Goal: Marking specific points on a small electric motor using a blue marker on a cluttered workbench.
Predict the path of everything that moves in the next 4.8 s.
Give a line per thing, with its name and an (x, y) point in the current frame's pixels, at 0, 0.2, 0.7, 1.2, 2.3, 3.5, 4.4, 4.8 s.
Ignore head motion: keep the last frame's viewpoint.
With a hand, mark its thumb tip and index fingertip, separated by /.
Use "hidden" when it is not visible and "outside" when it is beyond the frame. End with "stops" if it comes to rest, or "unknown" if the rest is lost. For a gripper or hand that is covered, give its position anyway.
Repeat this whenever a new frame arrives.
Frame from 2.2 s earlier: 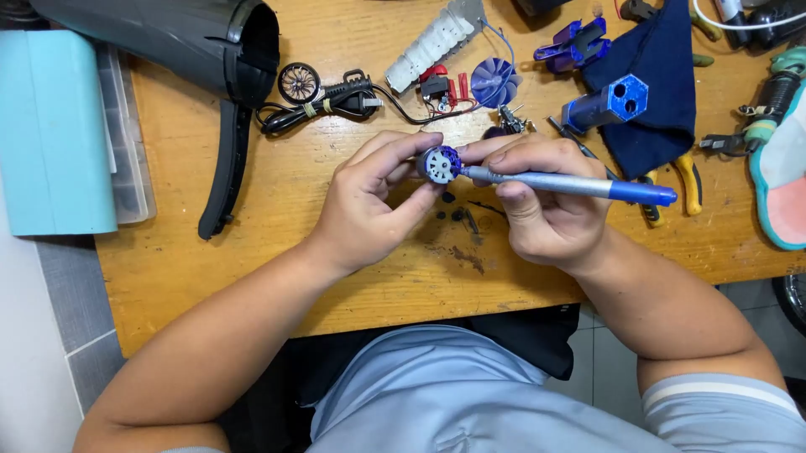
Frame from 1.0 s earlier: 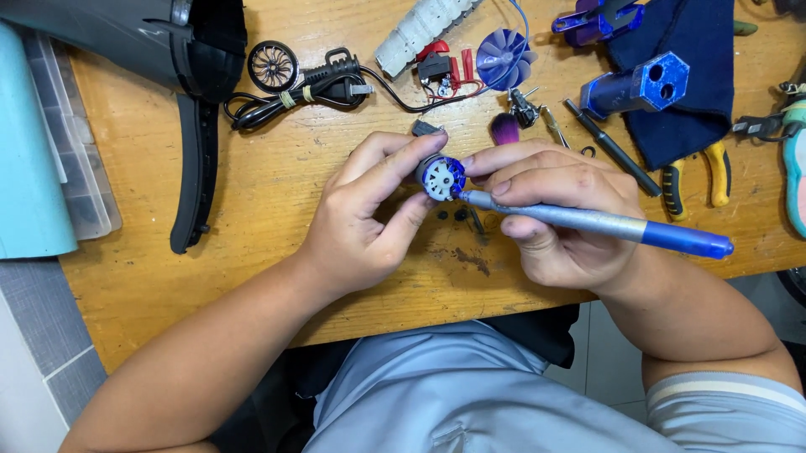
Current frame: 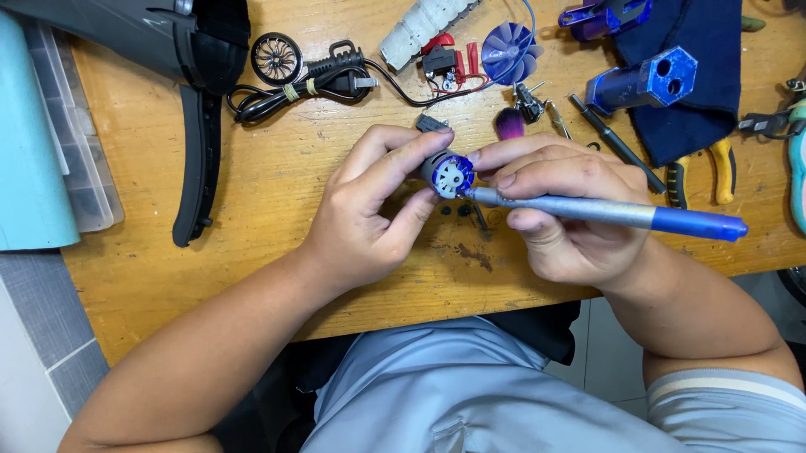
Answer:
blue and silver marker: (604, 211) (598, 216) (608, 210) (619, 194) (608, 222) (599, 225) (606, 221) (603, 227)
left hand: (430, 188)/(443, 134) (429, 187)/(442, 134) (434, 187)/(442, 137) (434, 189)/(443, 138) (438, 197)/(426, 150) (439, 198)/(415, 158) stops
right hand: (516, 218)/(506, 189) (511, 222)/(504, 188) (519, 217)/(510, 187) (532, 195)/(518, 177) (526, 227)/(515, 189) (523, 223)/(517, 189) (527, 218)/(519, 187) (520, 223)/(514, 192)

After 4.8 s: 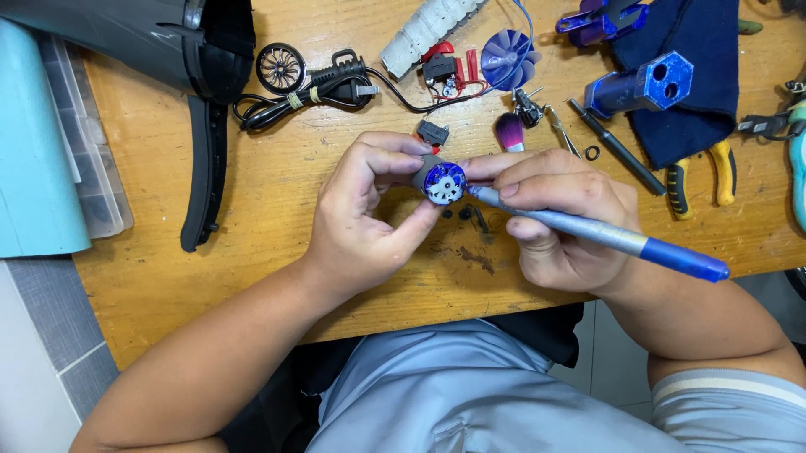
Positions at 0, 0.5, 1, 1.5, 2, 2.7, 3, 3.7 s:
blue and silver marker: (598, 230) (591, 234) (581, 243) (589, 230) (589, 236) (597, 223) (591, 235) (593, 228)
left hand: (438, 201)/(414, 168) (434, 197)/(413, 168) (432, 194)/(412, 168) (433, 194)/(411, 167) (434, 196)/(412, 169) (435, 196)/(413, 170) (436, 195)/(429, 145) (432, 194)/(435, 150)

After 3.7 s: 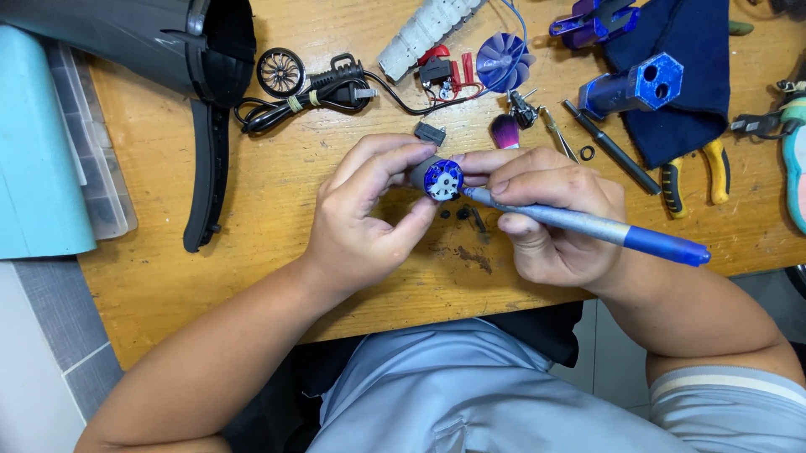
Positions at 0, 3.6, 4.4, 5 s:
small cylindrical electric motor: (440, 177) (501, 137) (439, 177) (445, 186)
blue and silver marker: (584, 224) (586, 160) (620, 199) (605, 221)
left hand: (429, 194)/(431, 151) outside (438, 195)/(438, 144) (430, 198)/(439, 152)
right hand: (508, 220)/(501, 194) (505, 174)/(557, 124) (550, 196)/(528, 151) (522, 220)/(510, 187)

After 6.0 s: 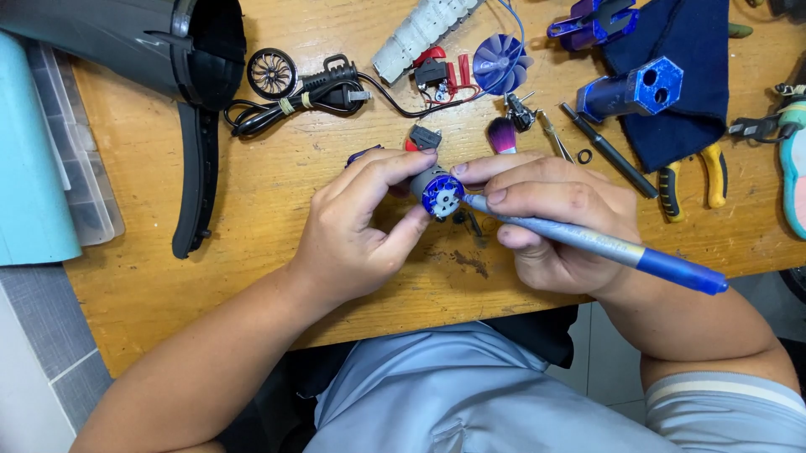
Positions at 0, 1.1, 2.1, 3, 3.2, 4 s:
left hand: (424, 205)/(429, 160) (427, 211)/(426, 167) (426, 209)/(418, 171) (426, 208)/(419, 172) (424, 208)/(418, 173) (430, 211)/(412, 173)
right hand: (508, 233)/(497, 200) (508, 238)/(495, 203) (515, 236)/(500, 202) (510, 238)/(498, 203) (510, 236)/(497, 201) (522, 242)/(502, 208)

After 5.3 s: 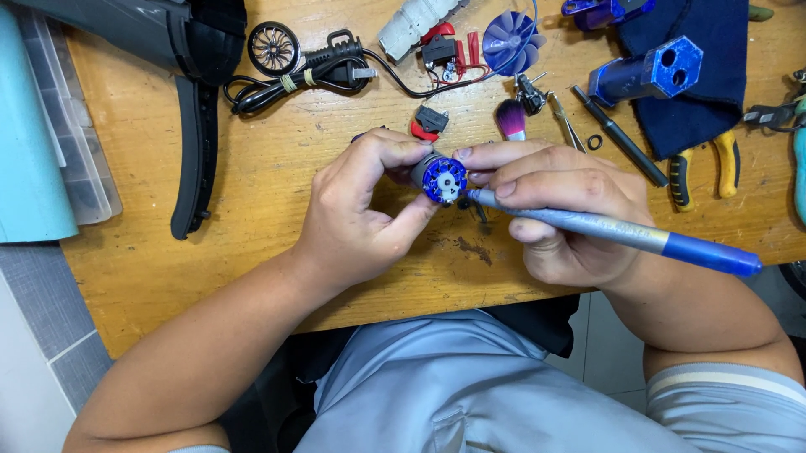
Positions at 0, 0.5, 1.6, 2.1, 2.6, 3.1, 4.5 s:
blue and silver marker: (612, 230) (603, 231) (610, 232) (610, 231) (601, 234) (602, 234) (592, 240)
right hand: (521, 228)/(506, 192) (511, 232)/(498, 199) (516, 231)/(505, 194) (517, 228)/(503, 192) (508, 231)/(500, 194) (511, 232)/(501, 193) (501, 236)/(492, 201)

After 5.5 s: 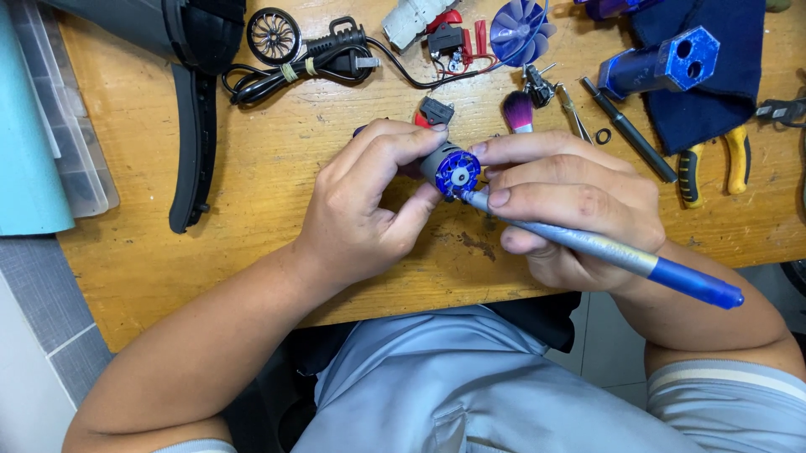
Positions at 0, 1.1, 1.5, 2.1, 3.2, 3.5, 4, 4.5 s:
blue and silver marker: (601, 247) (622, 227) (625, 227) (625, 221) (617, 204) (618, 204) (607, 211) (610, 216)
left hand: (432, 178)/(437, 134) (431, 181)/(440, 132) (425, 181)/(445, 135) (429, 180)/(445, 133) (443, 191)/(447, 140) (436, 179)/(454, 128) (435, 180)/(446, 122) (434, 182)/(446, 122)
right hand: (509, 238)/(498, 200) (525, 220)/(511, 185) (528, 219)/(514, 178) (527, 214)/(511, 178) (534, 210)/(512, 172) (531, 209)/(511, 173) (515, 205)/(510, 173) (515, 209)/(512, 176)

